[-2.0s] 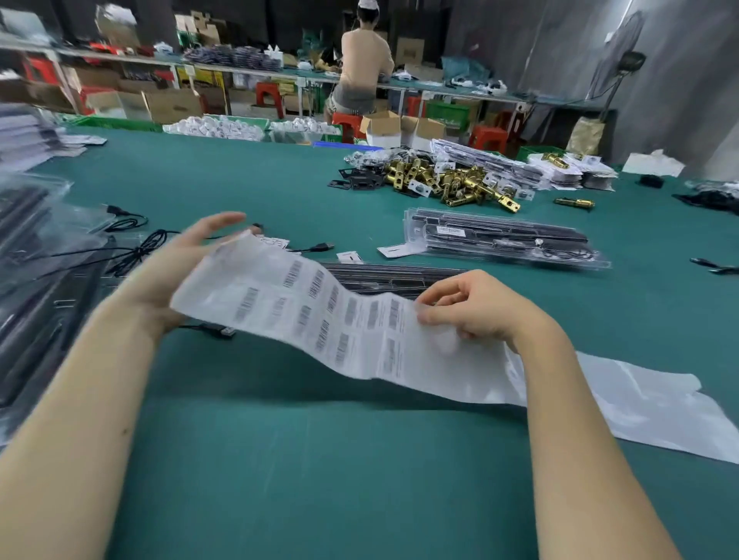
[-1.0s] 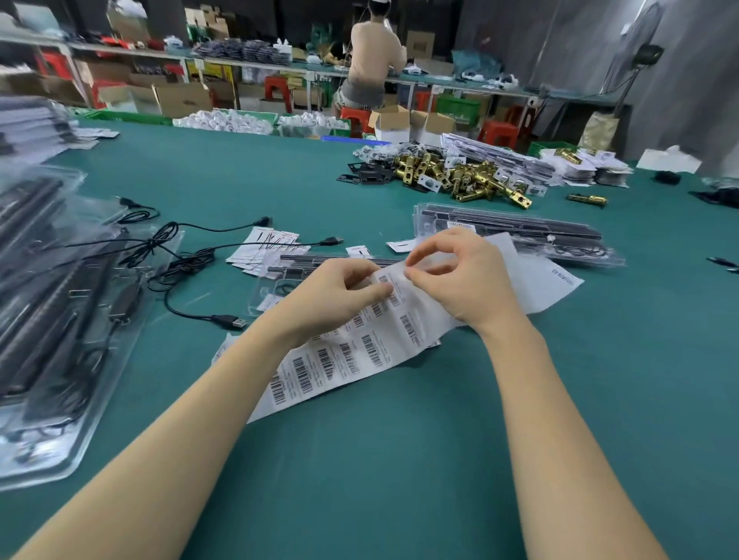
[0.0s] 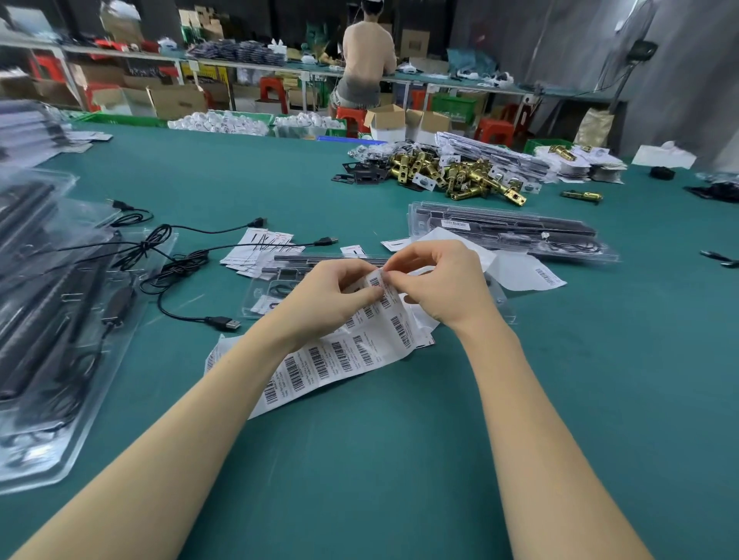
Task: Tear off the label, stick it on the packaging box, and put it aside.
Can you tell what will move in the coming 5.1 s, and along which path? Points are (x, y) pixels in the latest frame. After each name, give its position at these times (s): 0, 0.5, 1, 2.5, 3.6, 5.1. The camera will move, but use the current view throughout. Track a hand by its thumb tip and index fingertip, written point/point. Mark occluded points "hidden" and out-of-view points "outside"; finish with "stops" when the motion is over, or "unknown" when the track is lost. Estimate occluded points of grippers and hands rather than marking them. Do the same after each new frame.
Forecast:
white barcode label sheet: (402, 321) (412, 322) (439, 352) (425, 431) stops
small barcode sticker: (375, 281) (392, 283) (465, 237) (457, 289) (378, 246) (357, 293)
clear plastic package with black lamp: (372, 262) (372, 262) (372, 262) (377, 287) (430, 287) (430, 288)
left hand: (383, 288)/(391, 281) (396, 292)/(390, 286) (412, 338)/(411, 308) (464, 321)/(449, 275) (363, 303)/(332, 266) (340, 314)/(346, 297)
right hand: (385, 273)/(384, 270) (396, 281)/(399, 279) (469, 232)/(477, 222) (464, 281)/(467, 282) (394, 246)/(394, 247) (349, 287)/(344, 271)

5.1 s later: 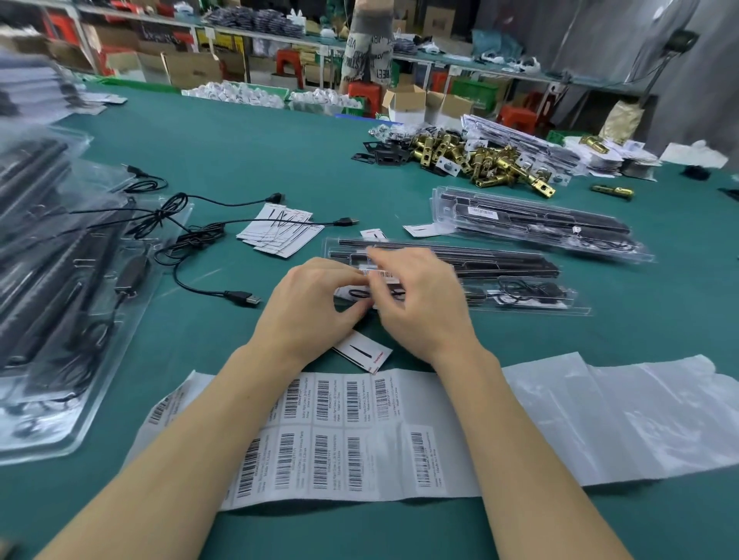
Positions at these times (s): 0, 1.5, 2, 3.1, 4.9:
small barcode sticker: (383, 277) (398, 221) hidden (494, 204) (494, 204)
clear plastic package with black lamp: (460, 277) (483, 214) (543, 207) (527, 208) (527, 208)
left hand: (361, 298)/(368, 281) (372, 210)/(375, 210) (496, 185)/(443, 190) (389, 243)/(378, 263) unknown
right hand: (374, 270)/(368, 253) (407, 250)/(407, 301) (449, 246)/(440, 257) (445, 234)/(435, 257) (95, 268)/(113, 282)

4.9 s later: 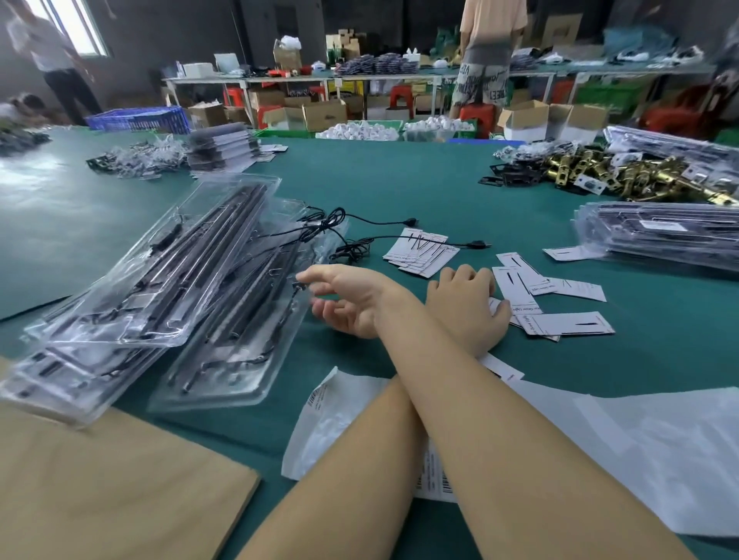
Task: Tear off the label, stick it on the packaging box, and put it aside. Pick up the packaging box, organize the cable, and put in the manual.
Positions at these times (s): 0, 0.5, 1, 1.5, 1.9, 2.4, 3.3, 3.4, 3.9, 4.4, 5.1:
clear plastic package with black lamp: (245, 323) (330, 297) (437, 302) (572, 308) (601, 322) (563, 256) (553, 261) (550, 262) (570, 247) (600, 232) (562, 223)
right hand: (297, 281)/(307, 292) (351, 250)/(336, 259) unknown

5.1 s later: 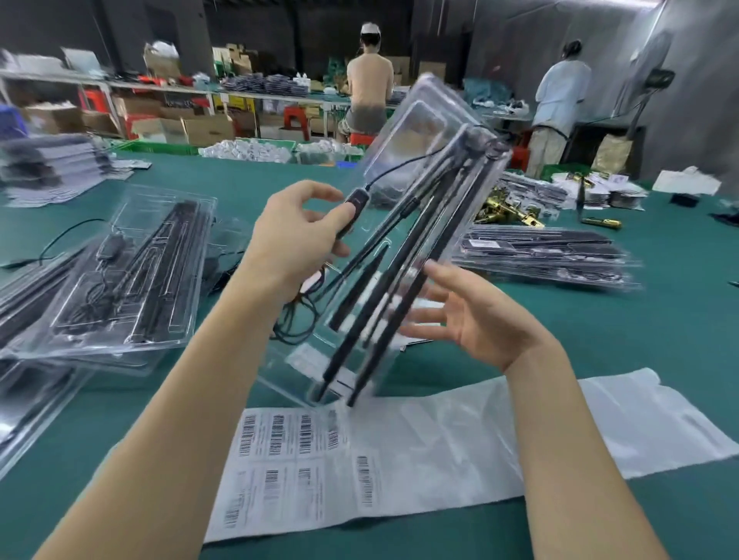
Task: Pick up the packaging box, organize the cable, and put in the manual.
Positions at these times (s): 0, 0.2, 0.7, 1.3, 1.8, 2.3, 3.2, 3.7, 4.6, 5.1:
clear plastic package with black lamp: (387, 248) (398, 283) (405, 286) (466, 307) (490, 322) (490, 322) (474, 324) (500, 323) stops
black USB cable: (312, 242) (312, 242) (312, 242) (312, 242) (312, 242) (330, 252) (302, 299) (311, 314) (365, 276) (360, 267)
left hand: (350, 204)/(344, 201) (351, 245)/(359, 249) (405, 319)/(406, 302) (423, 347)/(408, 362) (331, 291)/(322, 298) (357, 308)/(334, 325) (323, 316)/(320, 317) (339, 329)/(340, 329) (368, 275)/(363, 271) (366, 272)/(348, 272)
right hand: (418, 268)/(398, 272) (418, 268)/(410, 280) (408, 272)/(431, 264) (394, 253)/(408, 269) (366, 264)/(356, 253) (325, 258)/(315, 253) (358, 337)/(354, 315) (357, 320)/(351, 315) (383, 279)/(378, 271) (359, 291)/(348, 291)

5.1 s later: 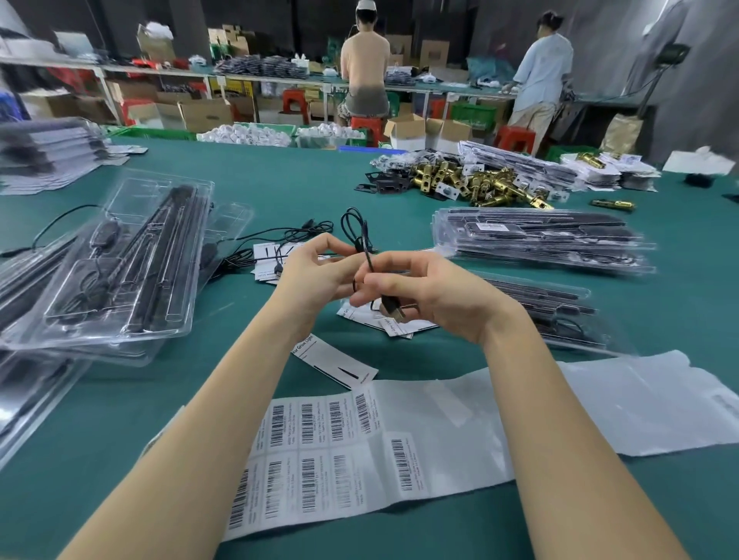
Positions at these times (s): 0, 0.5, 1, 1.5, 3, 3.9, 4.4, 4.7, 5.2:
black USB cable: (364, 252) (374, 255) (368, 263) (379, 271) (364, 264) (386, 280) (386, 283) (364, 272) (380, 281)
left hand: (370, 257)/(352, 257) (369, 262)/(368, 257) (370, 266)/(363, 259) (375, 280)/(375, 266) (372, 253)/(353, 246) (402, 281)/(389, 258) (383, 279)/(372, 265) (381, 276)/(373, 267) (340, 290)/(331, 273)
right hand: (364, 276)/(352, 276) (372, 280)/(369, 300) (389, 298)/(396, 301) (394, 259)/(387, 246) (386, 317)/(390, 316) (385, 266)/(379, 248) (383, 268)/(380, 251) (375, 288)/(369, 261) (393, 288)/(390, 270)

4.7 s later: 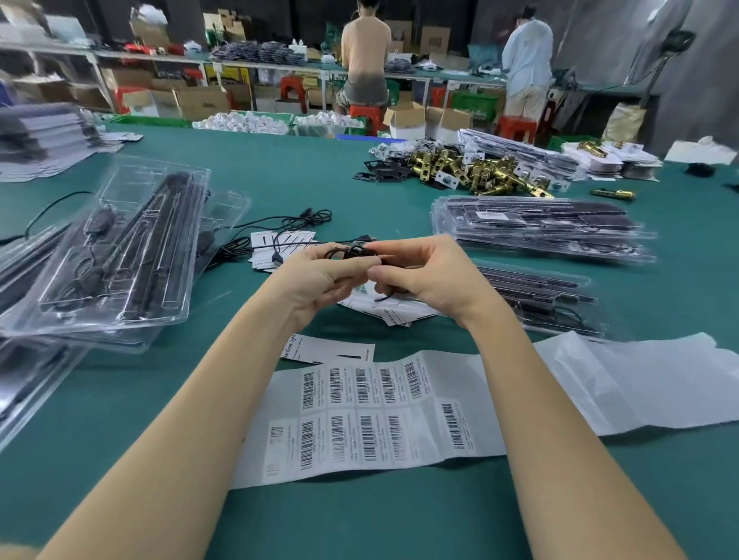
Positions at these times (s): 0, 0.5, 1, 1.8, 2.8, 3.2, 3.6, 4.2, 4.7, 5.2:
black USB cable: (360, 254) (379, 266) (389, 253) (378, 274) (417, 271) (406, 272) (397, 278) (413, 287) (415, 297) (419, 297)
left hand: (379, 263)/(371, 254) (338, 278)/(328, 261) (399, 286)/(362, 257) (368, 276)/(384, 267) (401, 269)/(410, 253) (403, 281)/(413, 245) (398, 273)/(398, 275) (404, 294)/(406, 275) (399, 300)/(393, 298) (401, 301)/(398, 297)
right hand: (373, 275)/(367, 249) (391, 275)/(388, 258) (396, 260)/(406, 241) (401, 282)/(397, 258) (418, 258)/(409, 261) (416, 280)/(411, 274) (412, 278)/(403, 266) (417, 281)/(417, 283) (413, 310)/(409, 289) (410, 304)/(395, 271)

